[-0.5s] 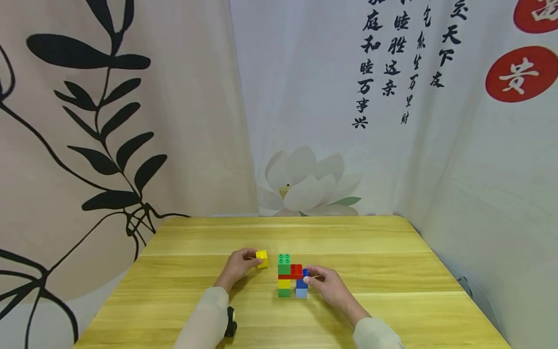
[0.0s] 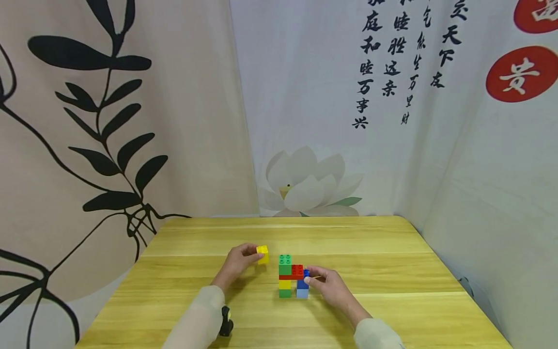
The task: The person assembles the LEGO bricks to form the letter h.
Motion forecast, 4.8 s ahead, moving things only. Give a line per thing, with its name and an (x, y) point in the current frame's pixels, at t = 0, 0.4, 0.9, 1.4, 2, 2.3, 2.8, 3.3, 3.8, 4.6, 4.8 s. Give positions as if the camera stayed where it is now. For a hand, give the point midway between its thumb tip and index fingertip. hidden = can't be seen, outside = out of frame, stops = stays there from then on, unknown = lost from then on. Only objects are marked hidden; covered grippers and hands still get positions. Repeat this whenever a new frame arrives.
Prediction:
yellow square brick: (262, 254) (261, 249) (263, 239) (272, 237) (281, 244) (282, 248) (284, 252) stops
left hand: (256, 252) (255, 245) (257, 237) (266, 234) (274, 241) (276, 245) (277, 249) stops

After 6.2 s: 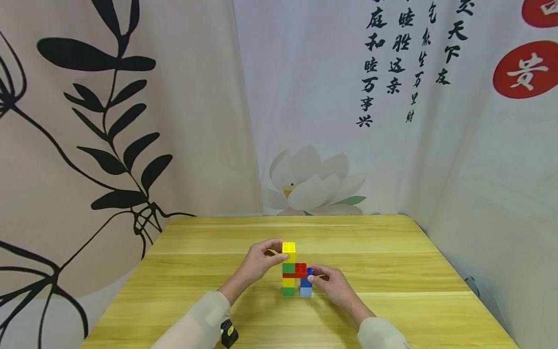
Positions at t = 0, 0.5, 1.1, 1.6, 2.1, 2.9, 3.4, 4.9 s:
yellow square brick: (289, 252) (289, 252) (288, 252) (289, 253) (289, 251) (292, 243) (291, 240) (287, 244)

